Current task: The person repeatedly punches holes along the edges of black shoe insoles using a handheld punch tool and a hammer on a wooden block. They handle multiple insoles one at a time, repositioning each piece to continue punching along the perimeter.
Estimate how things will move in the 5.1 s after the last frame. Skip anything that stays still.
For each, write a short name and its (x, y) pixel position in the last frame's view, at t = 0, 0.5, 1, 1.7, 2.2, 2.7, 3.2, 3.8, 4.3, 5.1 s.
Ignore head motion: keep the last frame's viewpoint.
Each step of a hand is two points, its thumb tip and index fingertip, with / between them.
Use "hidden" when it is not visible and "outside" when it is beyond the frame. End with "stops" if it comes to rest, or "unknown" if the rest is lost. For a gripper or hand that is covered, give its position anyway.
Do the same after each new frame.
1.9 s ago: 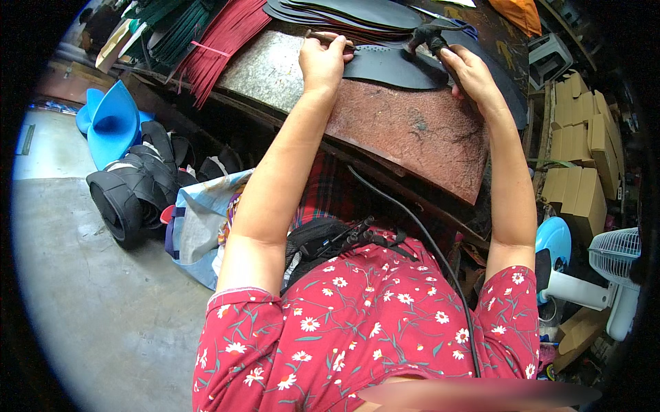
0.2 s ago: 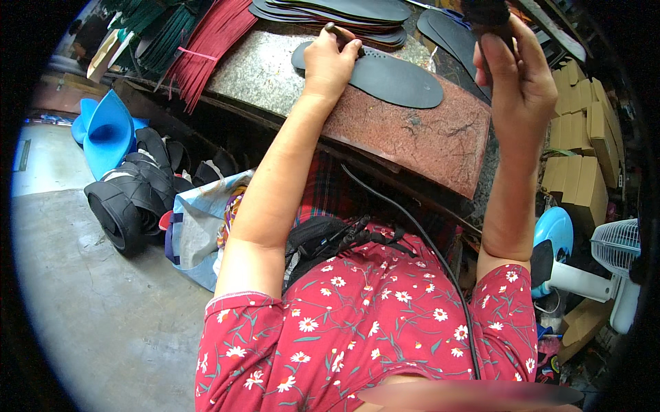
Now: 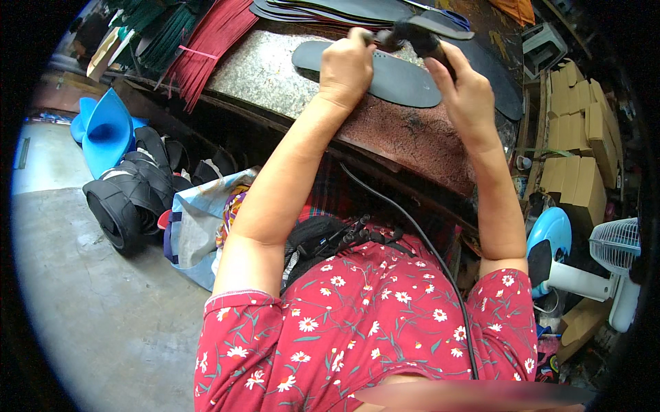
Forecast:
claw hammer: (424, 41) (444, 34) (482, 72) (503, 135) stops
metal hole punch: (368, 40) (334, 36) (342, 34) (311, 33) (323, 33) (341, 32) (325, 27) (290, 32) (302, 32) (309, 30)
black shoe insole: (377, 76) (377, 76) (377, 76) (362, 67) outside (349, 3) stops
black shoe insole: (488, 70) (488, 70) (488, 70) (488, 70) (488, 70) (472, 53) (479, 51) (394, 71) (378, 85) (395, 93)
left hand: (371, 46)/(362, 39) (351, 39)/(344, 38) (358, 39)/(350, 37) (334, 24)/(327, 26) (346, 28)/(338, 27) (360, 35)/(352, 34) (347, 28)/(338, 28) (312, 20)/(306, 22) (325, 29)/(318, 29) (330, 28)/(323, 29)
right hand: (424, 58)/(432, 42) (449, 55)/(453, 37) (479, 91)/(489, 79) (398, 100)/(398, 64) (370, 19)/outside (485, 91)/(492, 63) (492, 87)/(502, 65) (439, 121)/(434, 87) (424, 135)/(418, 97) (478, 124)/(482, 100)

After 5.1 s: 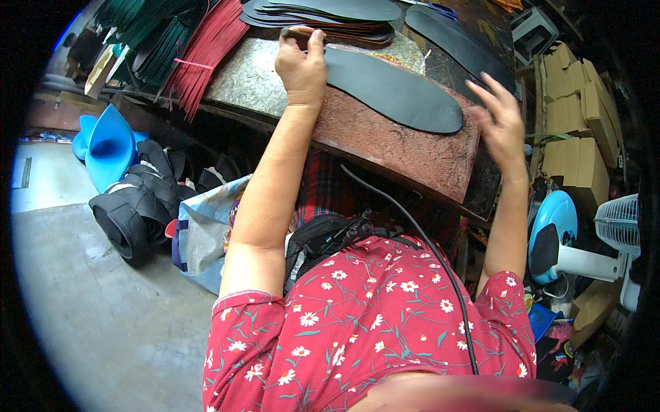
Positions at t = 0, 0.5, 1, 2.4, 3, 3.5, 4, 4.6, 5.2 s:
claw hammer: (500, 117) (501, 116) (494, 18) (418, 55) (446, 63) (457, 65) (451, 64) (437, 75) (419, 63)
metal hole punch: (298, 34) (323, 41) (349, 37) (372, 44) (354, 41) (357, 41) (379, 47) (328, 44) (326, 39)
left hand: (318, 31)/(312, 32) (341, 43)/(335, 42) (357, 44)/(349, 39) (372, 51)/(366, 44) (372, 49)/(368, 44) (381, 48)/(375, 47) (391, 56)/(383, 49) (348, 45)/(342, 45) (348, 39)/(344, 39)
right hand: (471, 112)/(474, 88) (509, 140)/(519, 127) (477, 62)/(487, 26) (439, 83)/(448, 56) (450, 87)/(459, 59) (463, 91)/(472, 66) (457, 94)/(463, 69) (451, 99)/(455, 76) (431, 80)/(435, 56)

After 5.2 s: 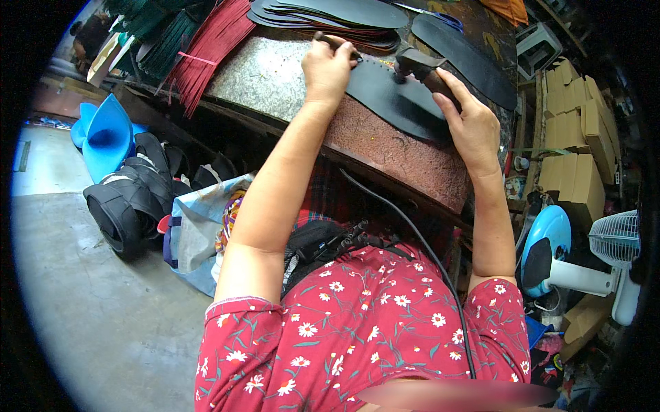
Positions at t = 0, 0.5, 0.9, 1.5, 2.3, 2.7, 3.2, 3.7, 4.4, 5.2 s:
claw hammer: (424, 72) (434, 60) (503, 52) (478, 63) (440, 80) (440, 75) (441, 59) (446, 66) (489, 59) (444, 79)
metal hole punch: (332, 42) (375, 49) (365, 47) (391, 56) (356, 43) (339, 45) (338, 40) (354, 41) (367, 47) (343, 44)
left hand: (354, 44)/(349, 44) (376, 55)/(370, 50) (378, 56)/(371, 49) (390, 64)/(385, 56) (375, 46)/(370, 46) (357, 49)/(350, 48) (360, 44)/(355, 44) (373, 51)/(367, 47) (380, 54)/(375, 51) (360, 49)/(355, 47)
right hand: (434, 90)/(440, 66) (439, 86)/(446, 64) (485, 93)/(500, 64) (475, 99)/(487, 72) (451, 103)/(458, 80) (455, 99)/(460, 75) (450, 87)/(457, 65) (454, 89)/(463, 68) (492, 96)/(502, 72) (458, 98)/(463, 79)

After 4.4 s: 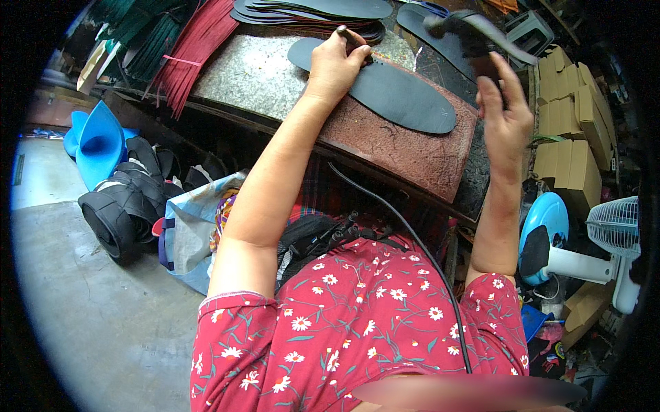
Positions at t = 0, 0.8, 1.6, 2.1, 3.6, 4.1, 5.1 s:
claw hammer: (475, 44) (431, 67) (425, 49) (424, 52) (431, 54) (423, 54) (486, 99)
metal hole punch: (351, 38) (327, 37) (341, 32) (371, 42) (330, 35) (373, 48) (324, 34)
left hand: (364, 45)/(359, 42) (344, 41)/(340, 39) (356, 41)/(351, 37) (370, 48)/(362, 41) (355, 39)/(350, 38) (371, 52)/(369, 45) (344, 36)/(340, 35)
right hand: (480, 82)/(490, 57) (445, 86)/(451, 66) (434, 71)/(441, 49) (429, 78)/(437, 52) (438, 77)/(444, 56) (431, 81)/(438, 55) (488, 120)/(497, 102)

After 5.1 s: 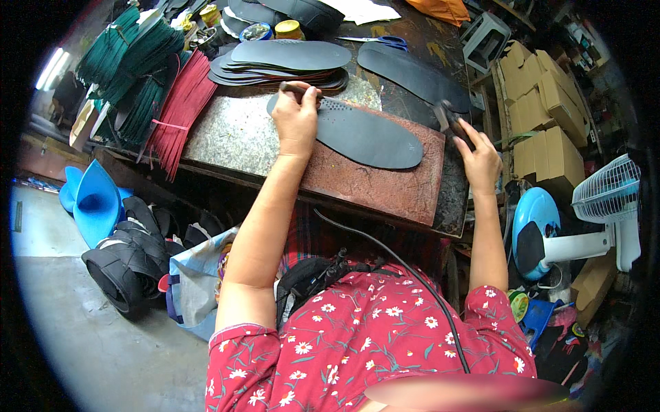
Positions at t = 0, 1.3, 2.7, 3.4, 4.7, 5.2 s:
claw hammer: (451, 119) (450, 124) hidden (413, 55) (385, 94) (397, 101)
metal hole punch: (294, 90) (319, 95) (278, 95) (323, 87) stops
black shoe insole: (415, 73) (407, 72) (352, 136) stops
left hand: (312, 88)/(309, 88) (333, 93)/(329, 92) (296, 92)/(289, 91) (329, 95)/(319, 88) (335, 94)/(329, 90) (340, 93)/(334, 90)
right hand: (455, 139)/(461, 120) (437, 107)/(433, 75) (418, 133)/(420, 106) (406, 92)/(410, 66) (391, 118)/(401, 93) (401, 122)/(408, 99)

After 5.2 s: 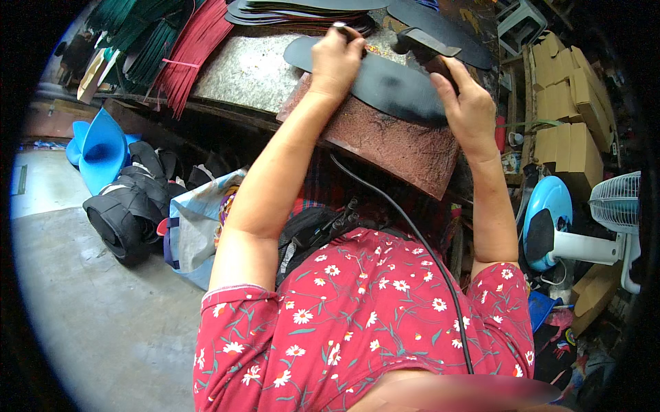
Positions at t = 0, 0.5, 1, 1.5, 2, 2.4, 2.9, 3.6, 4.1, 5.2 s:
claw hammer: (425, 54) (438, 55) (429, 67) (432, 65) (422, 42) (418, 46) (425, 47) (461, 40) (445, 64) (431, 34)
metal hole punch: (345, 33) (348, 35) (347, 33) (320, 36) (322, 33) (360, 38) (374, 43) (349, 37) (321, 28) (361, 37)
left hand: (365, 38)/(358, 35) (369, 40)/(362, 38) (368, 36)/(364, 39) (339, 37)/(333, 36) (341, 33)/(340, 34) (365, 47)/(358, 39) (374, 52)/(368, 44) (369, 41)/(363, 41) (346, 23)/(341, 23) (367, 47)/(358, 43)
right hand: (428, 70)/(437, 50) (441, 73)/(448, 54) (438, 84)/(444, 67) (441, 79)/(447, 58) (427, 60)/(435, 42) (422, 65)/(430, 51) (432, 64)/(442, 45) (464, 66)/(472, 47) (454, 80)/(459, 67) (429, 59)/(434, 34)

